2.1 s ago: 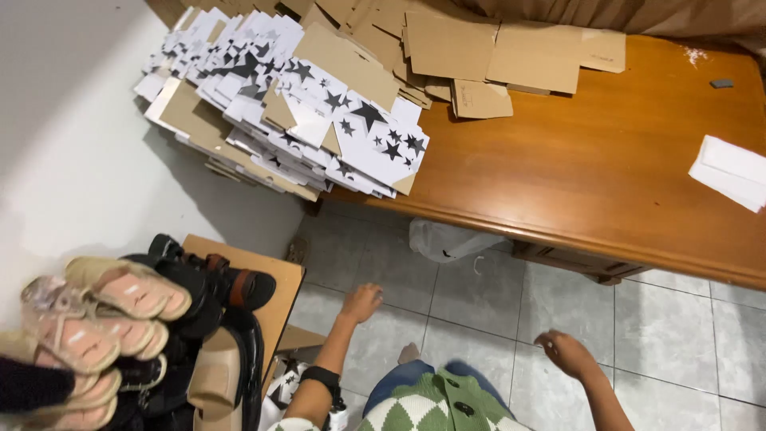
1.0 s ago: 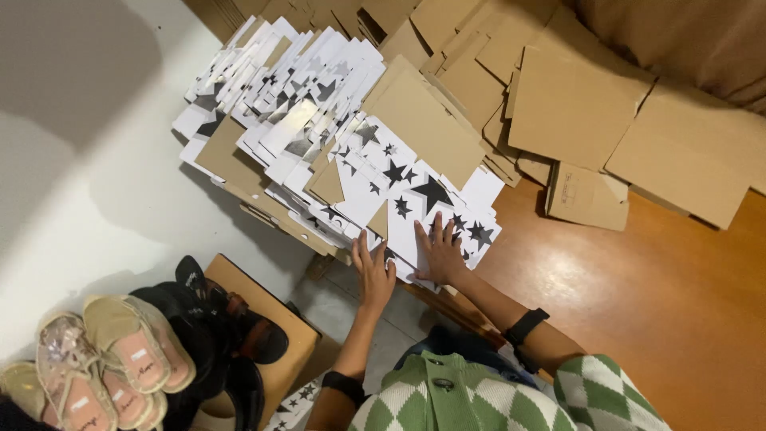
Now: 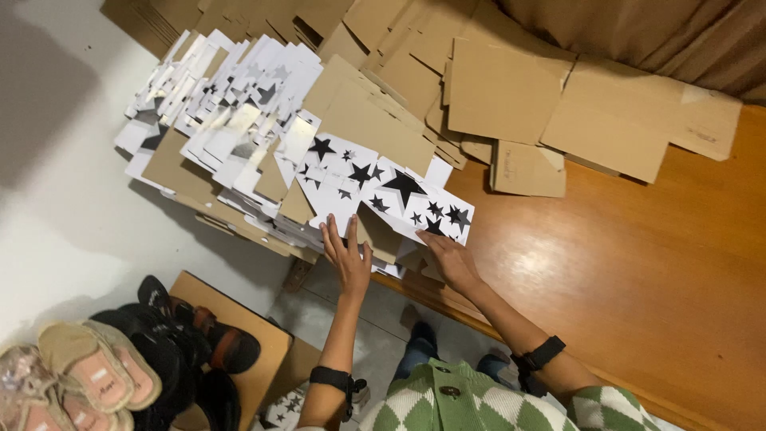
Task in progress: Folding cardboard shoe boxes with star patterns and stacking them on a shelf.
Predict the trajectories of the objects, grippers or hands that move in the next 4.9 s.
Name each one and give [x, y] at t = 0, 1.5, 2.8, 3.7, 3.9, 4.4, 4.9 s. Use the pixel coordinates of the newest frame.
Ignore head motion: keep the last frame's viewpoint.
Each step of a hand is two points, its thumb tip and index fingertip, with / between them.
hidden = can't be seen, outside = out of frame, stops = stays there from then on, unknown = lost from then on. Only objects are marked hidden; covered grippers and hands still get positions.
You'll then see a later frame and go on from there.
white cardboard shoe box with black stars: [377, 170] [597, 337] [575, 337] [564, 335] [553, 327] [562, 334] [568, 347]
left hand: [365, 243]/[354, 217] [494, 366]/[496, 338] [475, 319]/[469, 293] [478, 293]/[480, 278] [469, 294]/[468, 278] [494, 312]/[490, 300] [514, 342]/[501, 319]
right hand: [434, 251]/[420, 231] [655, 379]/[643, 364] [680, 313]/[688, 288] [657, 366]/[667, 341] [602, 378]/[606, 362] [581, 339]/[586, 326] [587, 365]/[592, 350]

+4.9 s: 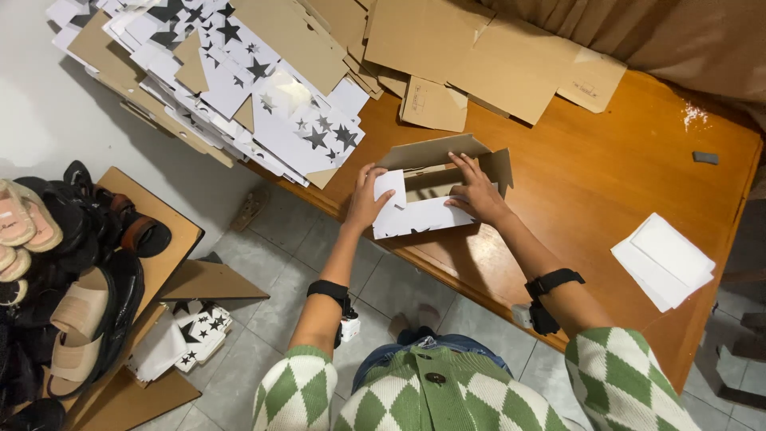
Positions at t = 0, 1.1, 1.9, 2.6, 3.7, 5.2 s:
left hand: [393, 191]/[383, 172] [397, 196]/[392, 170] [415, 217]/[408, 200] [416, 216]/[407, 202] [408, 213]/[374, 179] [393, 212]/[356, 182]
right hand: [445, 206]/[453, 198] [440, 207]/[451, 200] [490, 180]/[491, 161] [461, 186]/[470, 156] [475, 165]/[466, 140] [491, 181]/[502, 158]

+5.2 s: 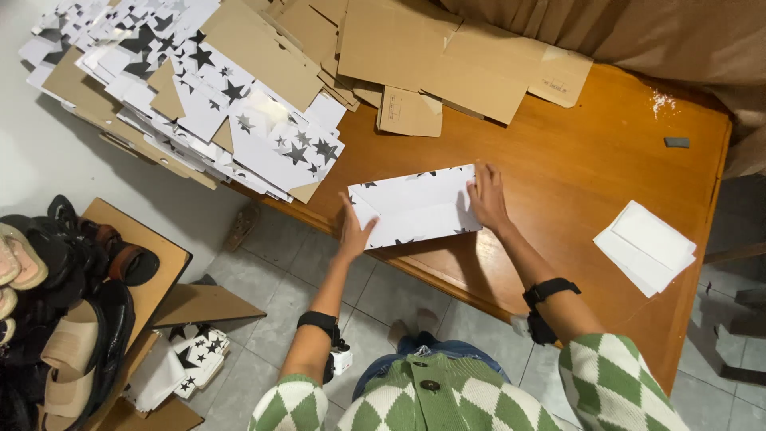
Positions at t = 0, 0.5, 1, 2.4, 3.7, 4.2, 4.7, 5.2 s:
white cardboard shoe box with black stars: [415, 206] [414, 179] [416, 200] [405, 187] [414, 196] [419, 197] [415, 192] [413, 187]
left hand: [377, 218]/[340, 192] [360, 194]/[350, 180] [375, 238]/[350, 195] [363, 228]/[361, 222] [370, 229]/[361, 211] [373, 223]/[350, 203] [368, 224]/[354, 201] [367, 223]/[366, 200]
right hand: [469, 182]/[479, 159] [471, 172]/[480, 160] [469, 223]/[473, 171] [461, 220]/[457, 208] [430, 133]/[438, 90] [441, 211]/[435, 195] [438, 214]/[432, 196] [442, 214]/[426, 198]

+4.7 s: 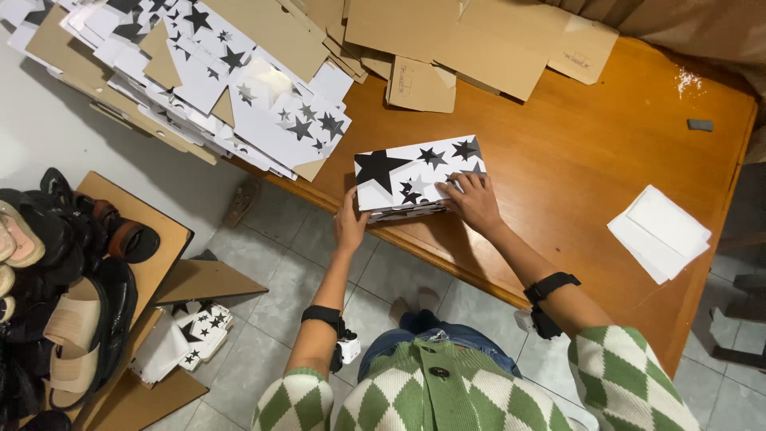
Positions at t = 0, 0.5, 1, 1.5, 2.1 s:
left hand: [370, 211]/[355, 187] [370, 210]/[368, 187] [410, 209]/[411, 173] [410, 210]/[407, 175] [383, 208]/[381, 187]
right hand: [444, 203]/[438, 183] [448, 202]/[431, 186] [440, 202]/[427, 183] [447, 204]/[439, 183] [474, 195]/[476, 171]

